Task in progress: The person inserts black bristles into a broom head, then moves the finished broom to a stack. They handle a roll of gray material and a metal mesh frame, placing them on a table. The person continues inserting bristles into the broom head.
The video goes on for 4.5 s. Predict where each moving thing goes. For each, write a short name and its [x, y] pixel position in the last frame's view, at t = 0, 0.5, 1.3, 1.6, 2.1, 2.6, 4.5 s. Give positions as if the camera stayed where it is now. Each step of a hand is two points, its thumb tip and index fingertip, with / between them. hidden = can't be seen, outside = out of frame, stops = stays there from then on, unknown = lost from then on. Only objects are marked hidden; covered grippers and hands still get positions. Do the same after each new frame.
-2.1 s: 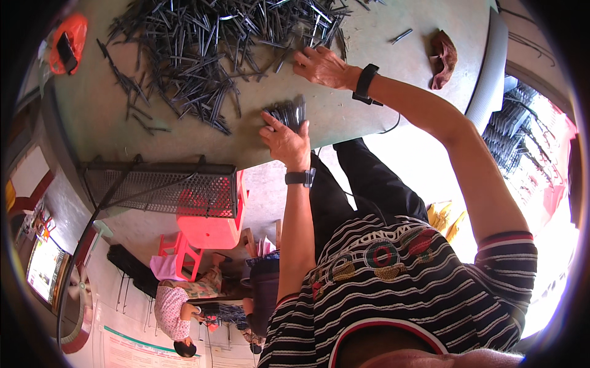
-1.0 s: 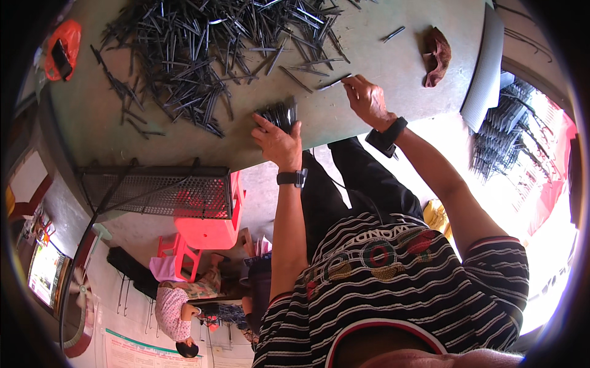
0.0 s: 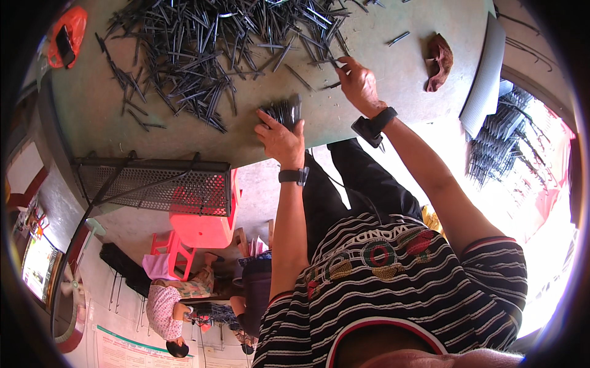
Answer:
black plastic stick: [298, 76] [298, 76] [298, 76] [297, 77] [324, 94] [347, 89] hidden
right hand: [339, 70]/[341, 63] [336, 57]/[336, 66] [307, 115]/[307, 116] [307, 93]/[312, 90] [339, 97]/[335, 92] [347, 92]/[344, 90] [345, 81]/[349, 80]

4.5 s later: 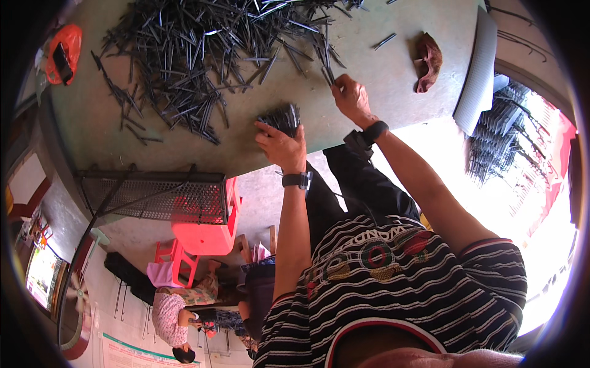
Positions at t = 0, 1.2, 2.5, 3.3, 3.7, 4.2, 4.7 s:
bundle of black plastic sticks: [281, 119] [281, 119] [282, 118] [283, 117] [296, 114] [296, 118] [297, 121]
brown rag: [428, 62] [428, 62] [428, 62] [428, 62] [428, 62] [428, 62] [420, 52]
black plastic stick: [326, 75] [315, 94] hidden hidden hidden hidden hidden
black plastic stick: [294, 60] [294, 60] [296, 58] [318, 115] [317, 116] hidden hidden
left hand: [299, 128]/[256, 125] [302, 127]/[256, 124] [303, 125]/[252, 124] [303, 125]/[254, 123] [310, 126]/[268, 114] [300, 128]/[262, 116] [264, 110]/[238, 96]
right hand: [334, 88]/[338, 87] [324, 108]/[326, 103] [303, 77]/[310, 78] [328, 101]/[328, 97] [322, 115]/[321, 109] [391, 81]/[402, 63] [420, 61]/[426, 46]

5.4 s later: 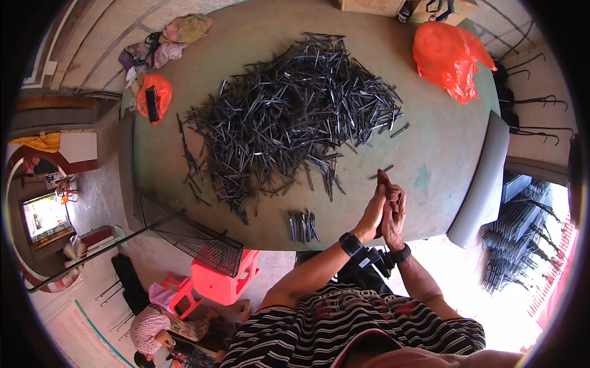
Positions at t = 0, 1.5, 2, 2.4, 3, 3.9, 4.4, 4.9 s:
brown rag: [391, 195] [419, 198] stops
large pile of black plastic sticks: [288, 120] [287, 123] [281, 127] [273, 133] [272, 137] [271, 136] [274, 132] [274, 132]
left hand: [383, 187]/[394, 184] [213, 182]/[205, 195] [215, 178]/[214, 185] [214, 177]/[214, 182] [204, 182]/[200, 182] [202, 183]/[199, 180] [192, 137]/[188, 128] [241, 146]/[224, 130]
right hand: [388, 199]/[392, 187] [338, 61]/[354, 64] [319, 83]/[327, 70] [306, 109]/[313, 98] [333, 55]/[343, 40] [322, 98]/[322, 91] outside [353, 12]/[359, 12]

